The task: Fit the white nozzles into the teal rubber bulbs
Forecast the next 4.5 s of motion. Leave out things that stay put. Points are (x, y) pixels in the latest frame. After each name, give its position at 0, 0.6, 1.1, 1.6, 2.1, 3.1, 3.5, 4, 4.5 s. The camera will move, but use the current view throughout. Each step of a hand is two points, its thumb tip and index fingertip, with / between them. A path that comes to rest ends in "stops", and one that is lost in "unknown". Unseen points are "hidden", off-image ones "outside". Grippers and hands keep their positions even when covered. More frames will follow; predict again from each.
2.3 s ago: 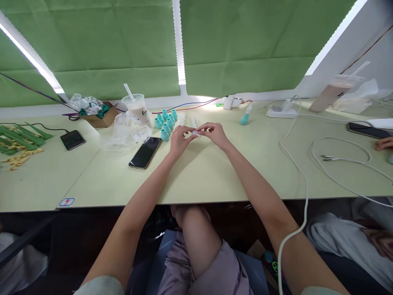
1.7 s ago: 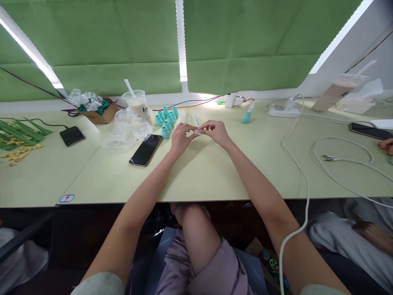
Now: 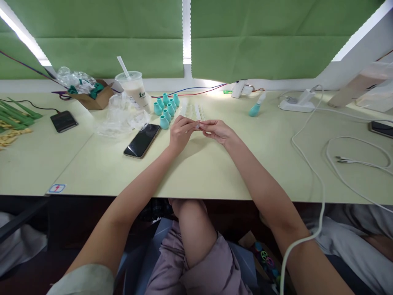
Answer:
small white nozzle connector: (199, 125) (199, 125) (198, 127) (200, 122) (199, 123) (222, 117) (224, 119) (226, 121) (228, 123)
left hand: (199, 125)/(200, 123) (199, 125)/(199, 122) (198, 125)/(198, 126) (198, 122)/(198, 119) (196, 122)/(197, 121) (185, 111)/(184, 107) (160, 103)/(162, 106) (153, 105)/(155, 107) (158, 107)/(157, 105)
right hand: (198, 127)/(200, 125) (199, 126)/(200, 124) (197, 128)/(200, 126) (199, 124)/(199, 121) (198, 125)/(198, 123) (220, 114)/(218, 117) (228, 124)/(224, 124) (213, 119)/(212, 116) (190, 124)/(188, 127)

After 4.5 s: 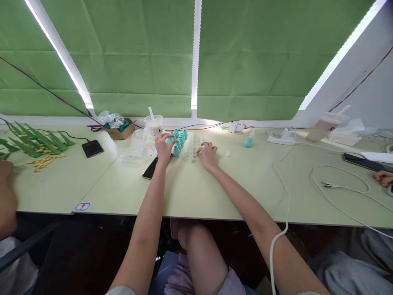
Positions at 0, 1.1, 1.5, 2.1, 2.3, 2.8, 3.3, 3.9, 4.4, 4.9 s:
white tapered nozzle: (190, 159) (189, 156) (199, 152) (200, 150) (201, 150) (203, 149) stops
left hand: (176, 139)/(175, 137) (191, 161)/(187, 159) (203, 155)/(203, 152) (205, 152)/(204, 149) (206, 152)/(204, 148) stops
right hand: (199, 152)/(196, 154) (204, 151)/(204, 153) (205, 150)/(205, 152) (207, 150)/(205, 149) stops

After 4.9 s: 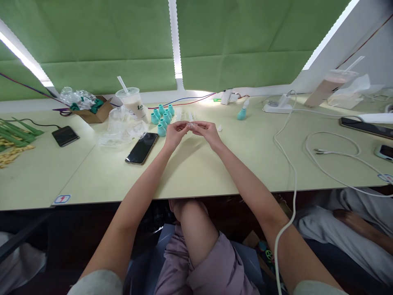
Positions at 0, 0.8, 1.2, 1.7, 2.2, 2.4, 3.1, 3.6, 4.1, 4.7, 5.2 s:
small white nozzle connector: (220, 128) (220, 128) (220, 128) (217, 127) (194, 127) (195, 130) (195, 136) (196, 136) (196, 128) (207, 120) (207, 120)
white tapered nozzle: (190, 126) (190, 127) (188, 124) (184, 128) (191, 130) (192, 132) (194, 137) (195, 136) (200, 125) hidden hidden
teal rubber bulb: (154, 119) (154, 119) (154, 119) (154, 119) (154, 119) (154, 119) (154, 119) (154, 119) (154, 119) (148, 115) (146, 112)
left hand: (192, 126)/(191, 125) (194, 129)/(191, 125) (190, 125)/(187, 121) (189, 127)/(188, 126) (194, 132)/(193, 131) (194, 133)/(194, 131) (197, 138)/(196, 137) (197, 137)/(196, 137) (188, 129)/(187, 125) (155, 119)/(150, 114) (152, 110)/(150, 109)
right hand: (192, 125)/(190, 123) (192, 124)/(192, 124) (198, 118)/(193, 121) (213, 126)/(211, 123) (194, 129)/(194, 126) (195, 131)/(195, 128) (196, 137)/(198, 136) (197, 136)/(197, 135) (197, 127)/(196, 122) (204, 118)/(202, 117) (203, 119)/(202, 118)

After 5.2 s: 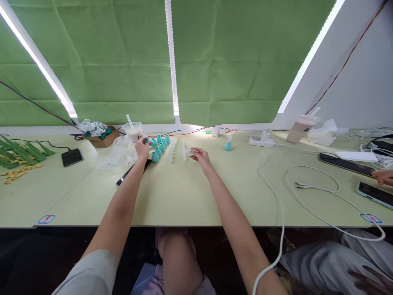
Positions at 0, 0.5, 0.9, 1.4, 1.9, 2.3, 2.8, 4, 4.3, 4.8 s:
small white nozzle connector: (192, 152) (187, 153) (187, 157) (186, 158) (188, 162) (187, 163) (185, 156) (201, 145) (205, 143) (207, 145)
white tapered nozzle: hidden (192, 152) (190, 156) (190, 156) (191, 161) (190, 162) (189, 153) (202, 140) (207, 138) (208, 139)
teal rubber bulb: (146, 142) (174, 151) (177, 158) (179, 159) (183, 163) (183, 163) (179, 158) (198, 152) (202, 151) (205, 153)
left hand: (152, 140)/(150, 140) (172, 145)/(171, 134) (183, 160)/(183, 155) (184, 162)/(184, 157) (188, 165)/(187, 161) (190, 166)/(189, 163) (187, 156)/(185, 157) (156, 142)/(163, 145) (154, 141)/(161, 146) (150, 142)/(158, 146)
right hand: (191, 151)/(191, 150) (190, 152)/(192, 149) (187, 156)/(187, 153) (185, 157)/(187, 155) (188, 163)/(188, 160) (187, 163)/(187, 162) (189, 155)/(192, 144) (195, 153)/(197, 150) (200, 152)/(200, 149) (201, 152)/(205, 151)

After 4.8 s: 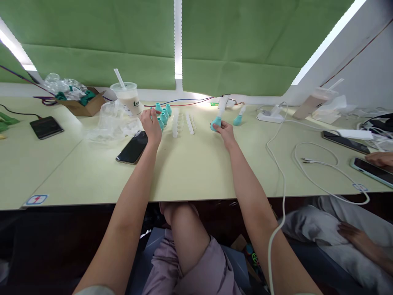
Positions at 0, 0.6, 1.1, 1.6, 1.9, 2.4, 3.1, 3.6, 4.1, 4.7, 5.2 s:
small white nozzle connector: (220, 115) (231, 116) (227, 103) stops
white tapered nozzle: (222, 107) (235, 111) (229, 99) stops
teal rubber bulb: (216, 124) (228, 122) (225, 109) stops
teal bulb with white nozzle: (238, 120) (238, 120) (238, 120) (238, 120) (238, 120) (238, 120) (231, 110) stops
left hand: (151, 107)/(160, 113) (135, 113)/(147, 117) (133, 119)/(144, 121) (136, 117)/(147, 121) (138, 118)/(147, 121) (138, 118)/(148, 121) (139, 118)/(148, 122) (141, 118)/(150, 122) (141, 116)/(150, 121) (152, 113)/(156, 114) (193, 126)/(191, 122)
right hand: (213, 122)/(215, 122) (222, 123)/(226, 121) (222, 110)/(226, 107) (222, 110)/(226, 107) (221, 111)/(225, 108) (212, 118)/(222, 103) (228, 114)/(231, 113) (225, 117)/(237, 111) (199, 127)/(198, 126) (193, 128)/(193, 128) (193, 123)/(189, 125)

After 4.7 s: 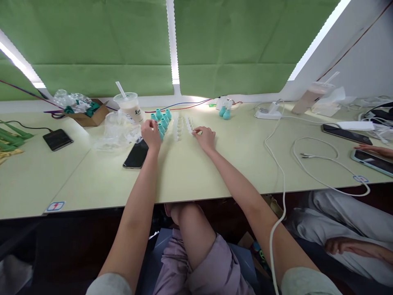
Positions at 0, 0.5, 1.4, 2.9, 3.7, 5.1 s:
small white nozzle piece: (193, 133) (189, 130) (180, 128) (196, 134) (197, 137) (198, 133)
left hand: (154, 121)/(158, 122) (193, 131)/(191, 127) (182, 130)/(180, 125) (197, 136)/(196, 133) (197, 135)/(197, 136) (198, 134)/(197, 132)

